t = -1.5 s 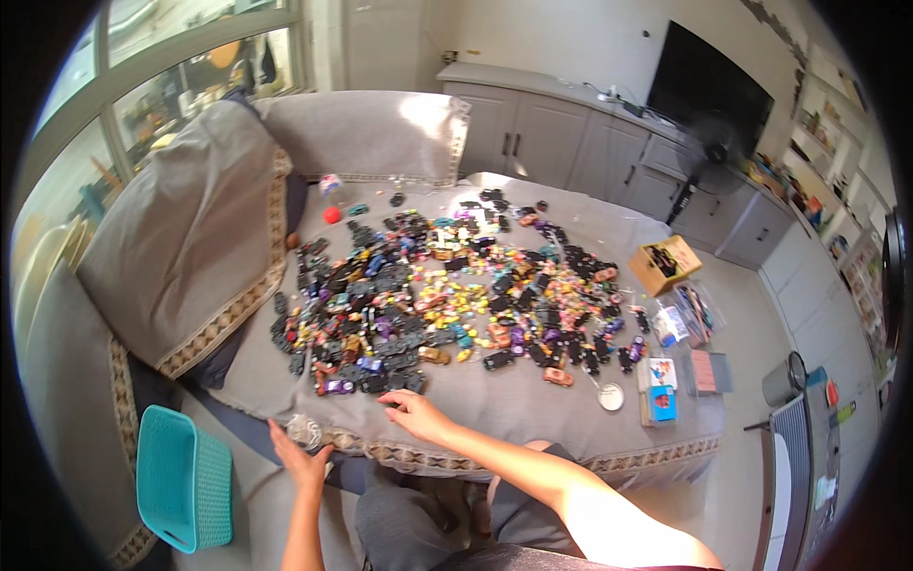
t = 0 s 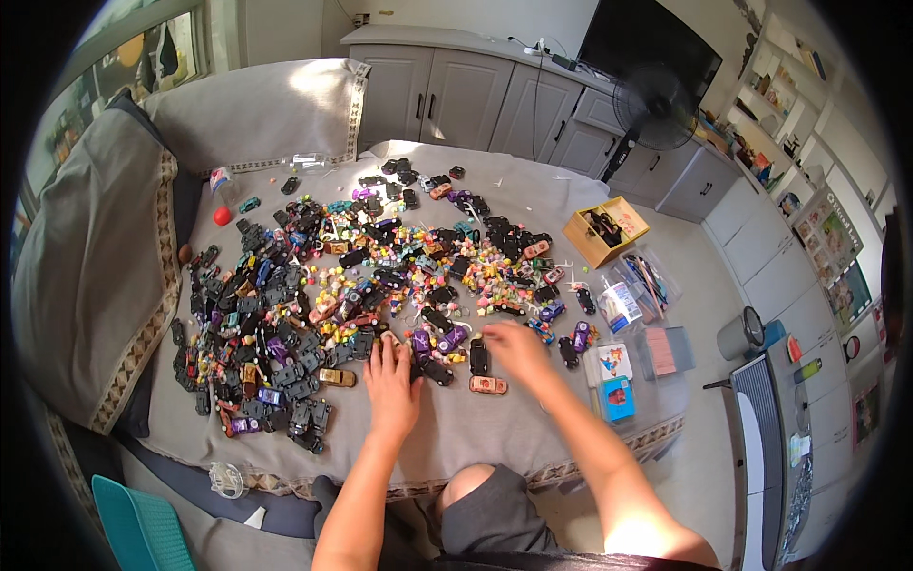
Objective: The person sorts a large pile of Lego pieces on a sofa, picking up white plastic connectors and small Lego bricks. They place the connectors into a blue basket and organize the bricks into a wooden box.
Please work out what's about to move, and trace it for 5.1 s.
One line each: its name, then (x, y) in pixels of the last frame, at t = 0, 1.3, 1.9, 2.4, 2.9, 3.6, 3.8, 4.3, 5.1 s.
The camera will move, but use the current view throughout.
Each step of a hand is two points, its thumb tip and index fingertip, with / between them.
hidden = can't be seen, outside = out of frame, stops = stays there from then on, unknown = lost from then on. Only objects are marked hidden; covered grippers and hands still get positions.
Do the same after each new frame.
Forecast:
bunch of white floss picks: hidden (418, 407) (405, 379) (382, 371) (382, 371) (383, 372) (383, 371) (388, 371) (378, 371)
white floss pick: hidden hidden hidden hidden hidden hidden (468, 329) (429, 314) (372, 415)
left hand: (417, 379)/(404, 345) (401, 408)/(409, 386) (401, 393)/(406, 389) (385, 389)/(395, 386) (384, 388)/(393, 386) (386, 389)/(394, 385) (386, 388)/(394, 384) (390, 387)/(398, 386) (376, 385)/(388, 382)
right hand: (489, 343)/(484, 330) (417, 394)/(414, 393) (410, 386)/(406, 388) (454, 352)/(456, 339) (462, 341)/(472, 329) (462, 339)/(470, 334) (468, 336)/(479, 335) (429, 338)/(429, 340) (397, 407)/(390, 398)

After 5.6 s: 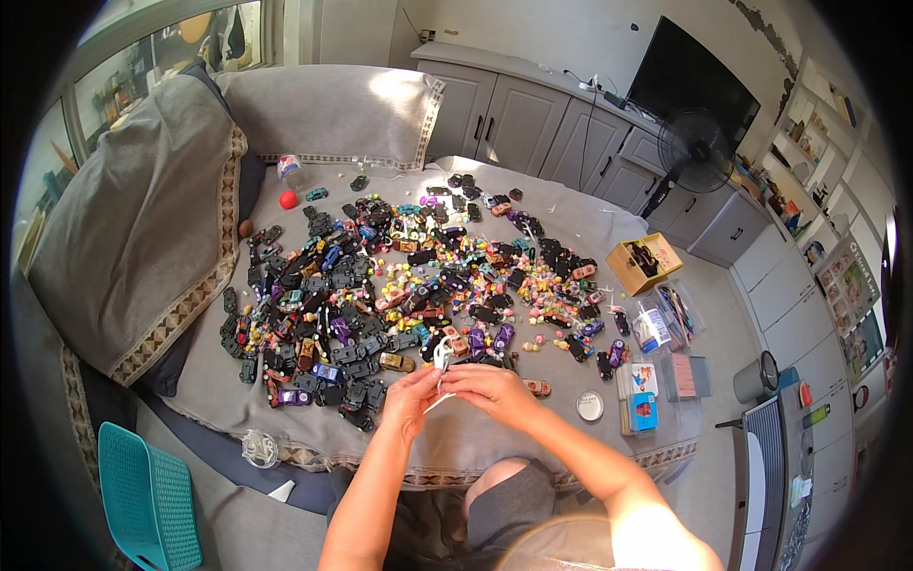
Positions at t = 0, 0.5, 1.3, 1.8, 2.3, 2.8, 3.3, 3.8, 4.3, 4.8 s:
bunch of white floss picks: (444, 357) (457, 367) (457, 370) (453, 366) (435, 357) (419, 352) (439, 353) (444, 343) (448, 347) (440, 351)
white floss pick: (439, 401) (458, 378) hidden hidden hidden hidden hidden hidden hidden hidden
left hand: (434, 371)/(438, 368) (447, 379)/(448, 372) (450, 381)/(452, 377) (450, 377)/(450, 379) (438, 371)/(448, 376) (423, 368)/(434, 373) (442, 367)/(451, 373) (442, 358)/(448, 351) (446, 360)/(454, 364) (438, 363)/(448, 366)
right hand: (460, 395)/(451, 384) (479, 364)/(475, 359) (463, 370)/(458, 346) (449, 359)/(447, 342) (474, 319)/(498, 298) (485, 316)/(488, 309) (497, 319)/(502, 320) (461, 346)/(459, 340) (488, 308)/(489, 298) (506, 313)/(510, 310)

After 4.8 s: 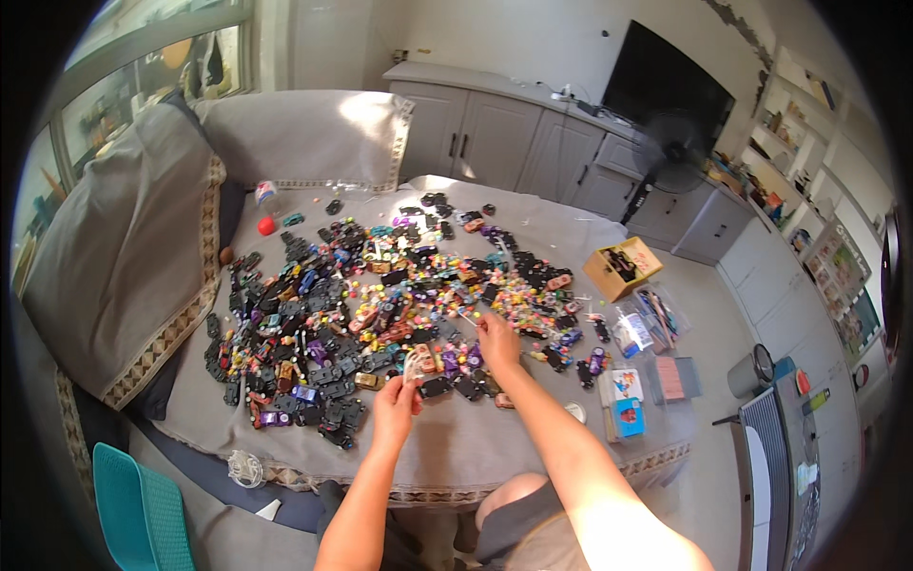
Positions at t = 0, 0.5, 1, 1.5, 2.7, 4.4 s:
bunch of white floss picks: (412, 368) (480, 399) (546, 418) (561, 389) (614, 366) (591, 365)
left hand: (411, 380)/(421, 383) (479, 413)/(485, 410) (552, 438)/(555, 443) (560, 407)/(561, 412) (487, 316)/(496, 312) (576, 370)/(571, 373)
right hand: (479, 328)/(483, 324) (489, 416)/(485, 409) (556, 425)/(537, 426) (567, 395)/(543, 398) (613, 361)/(596, 365) (588, 367)/(572, 366)

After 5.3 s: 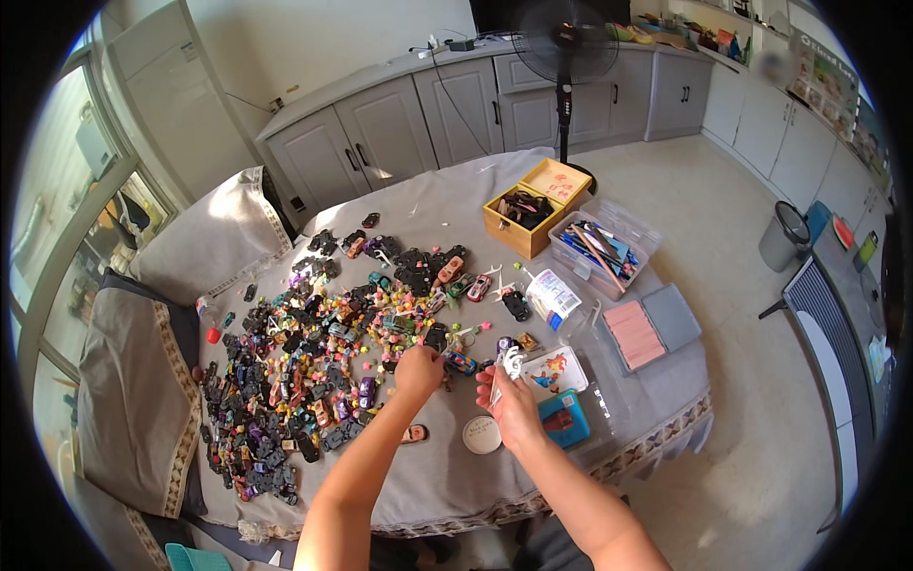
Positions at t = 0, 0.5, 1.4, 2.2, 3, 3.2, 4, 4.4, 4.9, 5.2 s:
bunch of white floss picks: (511, 365) (511, 367) (532, 354) (475, 380) (487, 370) (488, 373) (505, 359) (500, 362) (491, 365) (483, 366)
white floss pick: hidden hidden hidden hidden hidden hidden (425, 341) (418, 337) (409, 330) (409, 361)
left hand: (445, 358)/(438, 362) (493, 393)/(484, 399) (463, 332)/(460, 328) (452, 405)/(465, 390) (449, 395)/(448, 397) (472, 396)/(472, 400) (390, 346)/(396, 330) (420, 350)/(429, 338) (409, 337)/(408, 330) (404, 355)/(401, 364)
right hand: (499, 367)/(488, 372) (500, 370)/(485, 372) (521, 356)/(503, 362) (472, 387)/(475, 390) (485, 376)/(477, 385) (481, 381)/(473, 385) (497, 364)/(483, 372) (493, 368)/(480, 376) (487, 373)/(477, 382) (476, 376)/(467, 378)

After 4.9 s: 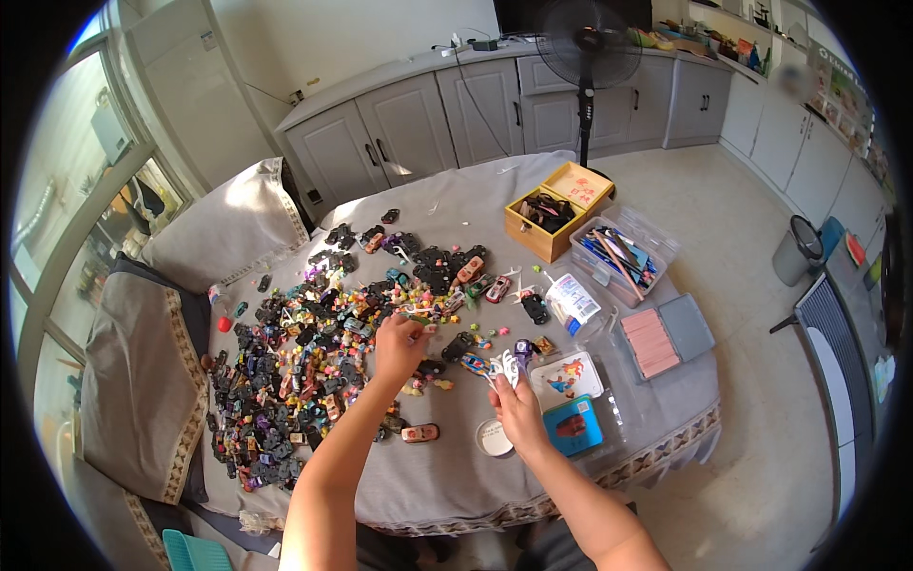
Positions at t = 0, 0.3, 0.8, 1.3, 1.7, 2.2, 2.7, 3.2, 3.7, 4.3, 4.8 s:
bunch of white floss picks: (506, 368) (498, 370) (468, 405) (450, 403) (399, 451) (263, 517) (235, 535) (227, 542) (258, 563) (260, 543) (237, 514)
white floss pick: (424, 330) (423, 361) (449, 401) hidden hidden hidden hidden hidden hidden hidden hidden
left hand: (423, 336)/(422, 329) (418, 354)/(415, 364) (442, 392)/(446, 398) (441, 407)/(450, 404) (407, 459)/(419, 444) (264, 505)/(296, 493) (241, 520)/(251, 513) (236, 538)/(242, 537) (276, 552)/(267, 551) (279, 550)/(250, 534) (250, 516)/(233, 502)
right hand: (502, 376)/(492, 385) (491, 378)/(481, 380) (465, 415)/(460, 400) (456, 406)/(461, 403) (411, 453)/(422, 442) (292, 518)/(287, 505) (249, 538)/(244, 527) (251, 552)/(238, 536) (274, 567)/(249, 554) (264, 548)/(269, 539) (241, 516)/(241, 506)

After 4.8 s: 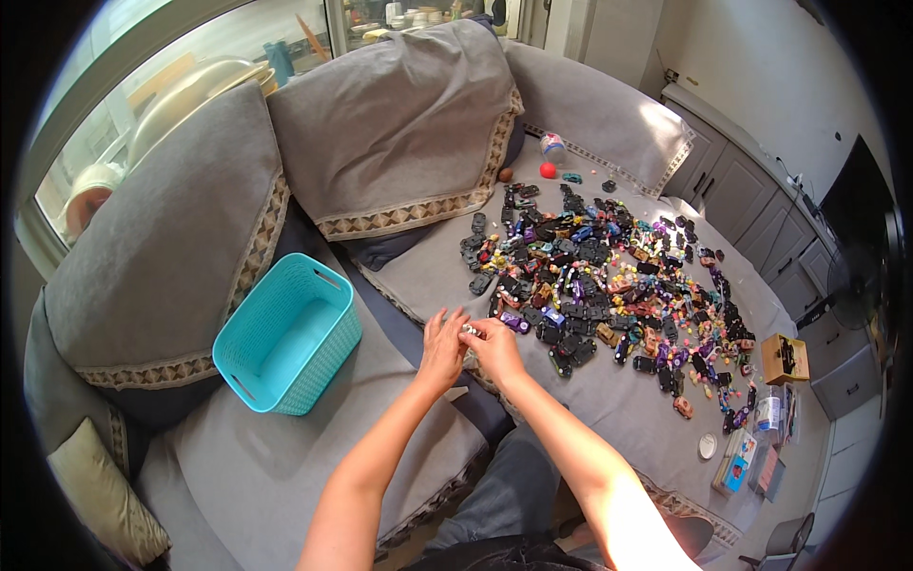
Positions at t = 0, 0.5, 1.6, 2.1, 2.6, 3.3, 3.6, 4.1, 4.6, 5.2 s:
bunch of white floss picks: (469, 331) (457, 347) (465, 348) stops
small bunch of white floss picks: hidden hidden hidden hidden (707, 352) (686, 348) (686, 347) (684, 345) (683, 338) (697, 373)
white floss pick: hidden hidden hidden hidden hidden (725, 335) (707, 328) (713, 329) (699, 325) hidden
left hand: (466, 340)/(465, 315) (451, 359)/(443, 347) (446, 361)/(450, 340) (524, 343)/(536, 317) (687, 375)/(694, 374) (686, 359)/(685, 367) (685, 356)/(685, 363) (683, 354)/(683, 361) (682, 346)/(684, 354) (689, 378)/(689, 386)
right hand: (463, 335)/(469, 325) (458, 349)/(466, 337) (502, 364)/(499, 348) (637, 380)/(637, 364) (703, 357)/(712, 350) (712, 336)/(709, 331) (706, 339)/(706, 333) (706, 334)/(707, 336) (699, 333)/(701, 334) (705, 384)/(704, 378)

